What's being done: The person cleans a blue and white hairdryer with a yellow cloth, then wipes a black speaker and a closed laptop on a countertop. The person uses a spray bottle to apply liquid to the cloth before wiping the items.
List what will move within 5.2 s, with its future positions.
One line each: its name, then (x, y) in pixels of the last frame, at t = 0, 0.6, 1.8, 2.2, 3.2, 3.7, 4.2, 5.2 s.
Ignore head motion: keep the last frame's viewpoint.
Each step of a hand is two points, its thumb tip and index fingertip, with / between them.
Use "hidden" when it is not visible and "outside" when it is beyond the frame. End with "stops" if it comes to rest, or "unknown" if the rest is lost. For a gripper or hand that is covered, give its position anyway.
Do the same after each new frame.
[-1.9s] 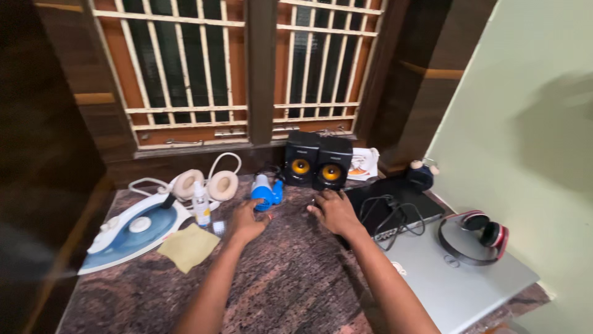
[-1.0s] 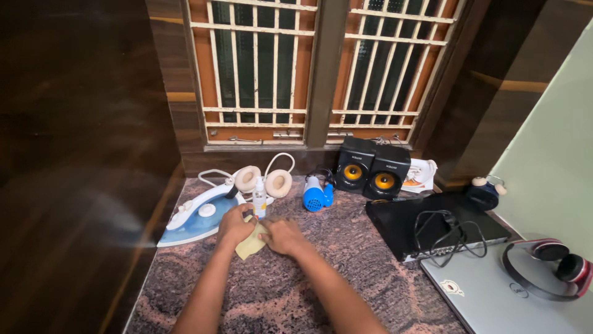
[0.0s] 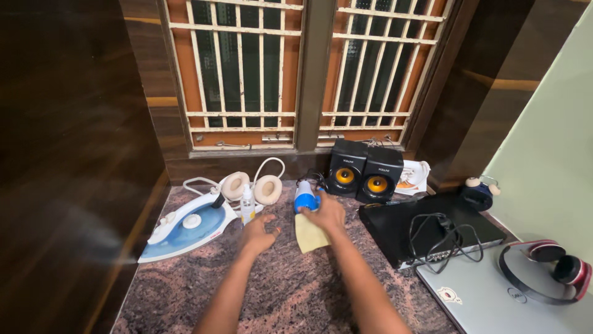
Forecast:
blue and white hairdryer: (306, 199) (294, 212) (291, 231) stops
yellow cloth: (310, 233) (307, 255) (349, 253) stops
small white spray bottle: (247, 205) (247, 205) (248, 207) (281, 202) (323, 224) (329, 231) (331, 233) (326, 232)
left hand: (280, 229)/(272, 215) (275, 231)/(268, 216) (254, 213)/(242, 201) (285, 209)/(273, 190) (298, 242)/(282, 216) (293, 243)/(279, 218) (292, 246)/(277, 217) (295, 252)/(282, 215)
right hand: (300, 210)/(319, 189) (294, 233)/(298, 202) (318, 220)/(319, 212) (296, 212)/(298, 197) (324, 207)/(317, 214) (332, 200)/(321, 222) (327, 204)/(322, 223) (320, 206)/(321, 229)

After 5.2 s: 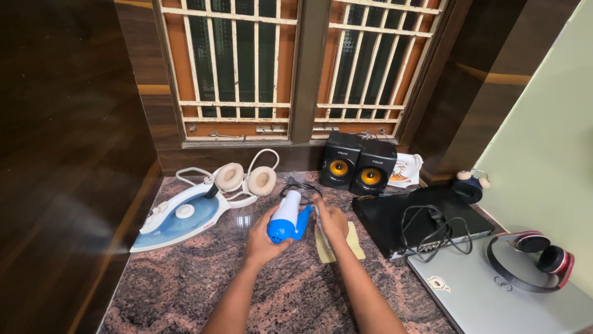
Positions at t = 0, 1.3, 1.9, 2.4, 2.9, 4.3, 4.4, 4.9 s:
small white spray bottle: (321, 223) (322, 213) (324, 219) (320, 212) (296, 195) (236, 206) stops
left hand: (290, 242)/(278, 206) (293, 248)/(290, 206) (283, 243)/(280, 207) (285, 243)/(282, 207) (290, 232)/(272, 200) (242, 212)/(220, 196) (250, 212)/(233, 199) (290, 250)/(278, 207)
right hand: (316, 197)/(316, 220) (310, 201)/(318, 217) (312, 205)/(321, 223) (312, 195)/(316, 219) (295, 194)/(294, 180) (270, 208)/(271, 192) (293, 208)/(294, 196) (331, 236)/(325, 230)

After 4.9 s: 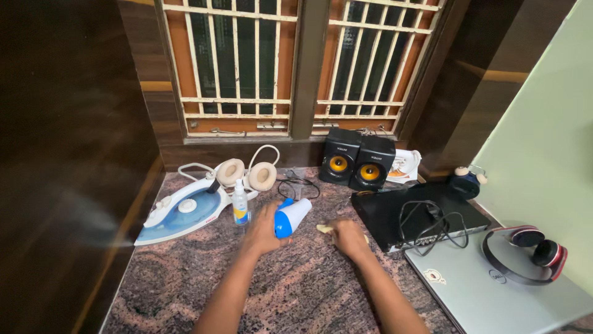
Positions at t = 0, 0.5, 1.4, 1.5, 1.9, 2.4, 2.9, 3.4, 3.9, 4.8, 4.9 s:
yellow cloth: (334, 230) (300, 207) (305, 202) (301, 205) (305, 202) (306, 203) (306, 202) (305, 203) (305, 203) (300, 206) (306, 204)
right hand: (331, 230)/(325, 224) (286, 215)/(282, 202) (303, 203)/(298, 198) (294, 213)/(288, 208) (303, 203)/(298, 198) (305, 204)/(300, 199) (304, 204)/(298, 199) (303, 206)/(298, 200) (302, 205)/(297, 200) (295, 210)/(288, 205) (307, 206)/(301, 201)

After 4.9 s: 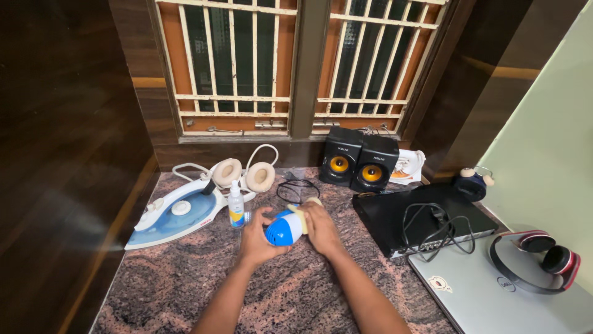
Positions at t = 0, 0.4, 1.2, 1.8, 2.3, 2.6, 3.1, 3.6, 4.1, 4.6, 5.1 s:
blue and white hairdryer: (285, 227) (281, 215) (283, 221) (283, 224) (285, 223) (285, 222) (284, 222) (286, 225) (286, 226) (284, 225) (278, 222)
yellow cloth: (306, 212) (316, 203) (276, 215) (286, 209) (279, 217) (275, 220) (278, 213) (299, 204) (297, 205) (297, 210) (282, 215)
left hand: (289, 248)/(269, 208) (272, 220)/(263, 209) (285, 239)/(272, 217) (287, 240)/(274, 216) (287, 241)/(275, 223) (286, 238)/(277, 226) (288, 237)/(274, 218) (293, 241)/(277, 215) (291, 240)/(277, 217) (291, 238)/(275, 217) (284, 226)/(270, 206)
right hand: (306, 214)/(300, 208) (327, 201)/(324, 198) (282, 225)/(276, 215) (291, 214)/(283, 206) (284, 224)/(275, 215) (276, 235)/(271, 222) (280, 227)/(272, 215) (300, 211)/(296, 203) (301, 213)/(298, 208) (300, 216)/(298, 210) (287, 219)/(286, 212)

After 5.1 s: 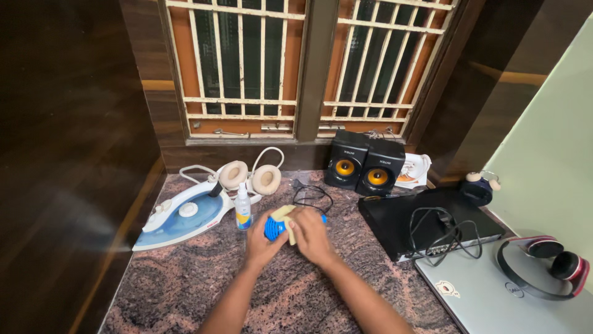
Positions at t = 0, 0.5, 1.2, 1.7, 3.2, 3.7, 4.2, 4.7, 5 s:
blue and white hairdryer: (283, 225) (299, 219) (289, 216) (297, 224) (286, 230) (296, 225) (293, 224) (289, 227) (292, 220)
yellow cloth: (287, 219) (317, 203) (322, 206) (308, 200) (289, 209) (307, 200) (301, 201) (292, 207) (284, 215)
left hand: (289, 230)/(275, 209) (303, 250)/(280, 205) (291, 231)/(284, 222) (299, 247)/(293, 225) (295, 240)/(288, 216) (301, 244)/(292, 219) (298, 242)/(289, 221) (299, 240)/(291, 219) (295, 238)/(287, 220)
right hand: (292, 223)/(291, 215) (325, 201)/(321, 204) (334, 197)/(332, 204) (315, 198)/(306, 195) (294, 221)/(289, 204) (316, 200)/(309, 191) (311, 204)/(304, 191) (304, 211)/(297, 198) (292, 222)/(285, 210)

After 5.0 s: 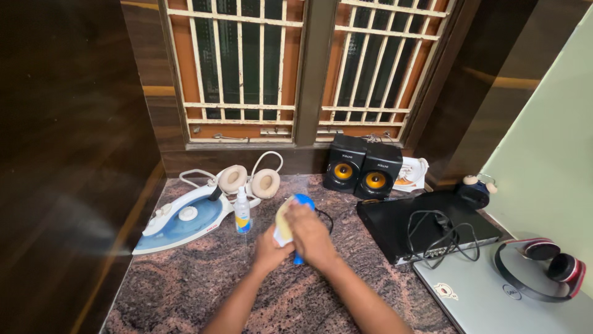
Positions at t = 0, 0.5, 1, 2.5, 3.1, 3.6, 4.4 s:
blue and white hairdryer: (292, 224) (301, 227) (302, 217) (292, 225) (292, 224) (290, 227) (295, 227)
yellow cloth: (284, 219) (311, 196) (315, 194) (299, 207) (303, 209) (297, 214) (307, 208)
left hand: (295, 242)/(287, 224) (304, 246)/(292, 216) (305, 239)/(297, 214) (295, 239)/(286, 209) (292, 238)/(287, 208) (291, 239)/(288, 209) (292, 243)/(292, 212)
right hand: (292, 226)/(285, 214) (321, 197)/(313, 197) (324, 193)/(315, 192) (307, 206)/(303, 198) (310, 210)/(306, 199) (304, 217)/(301, 206) (313, 207)/(310, 207)

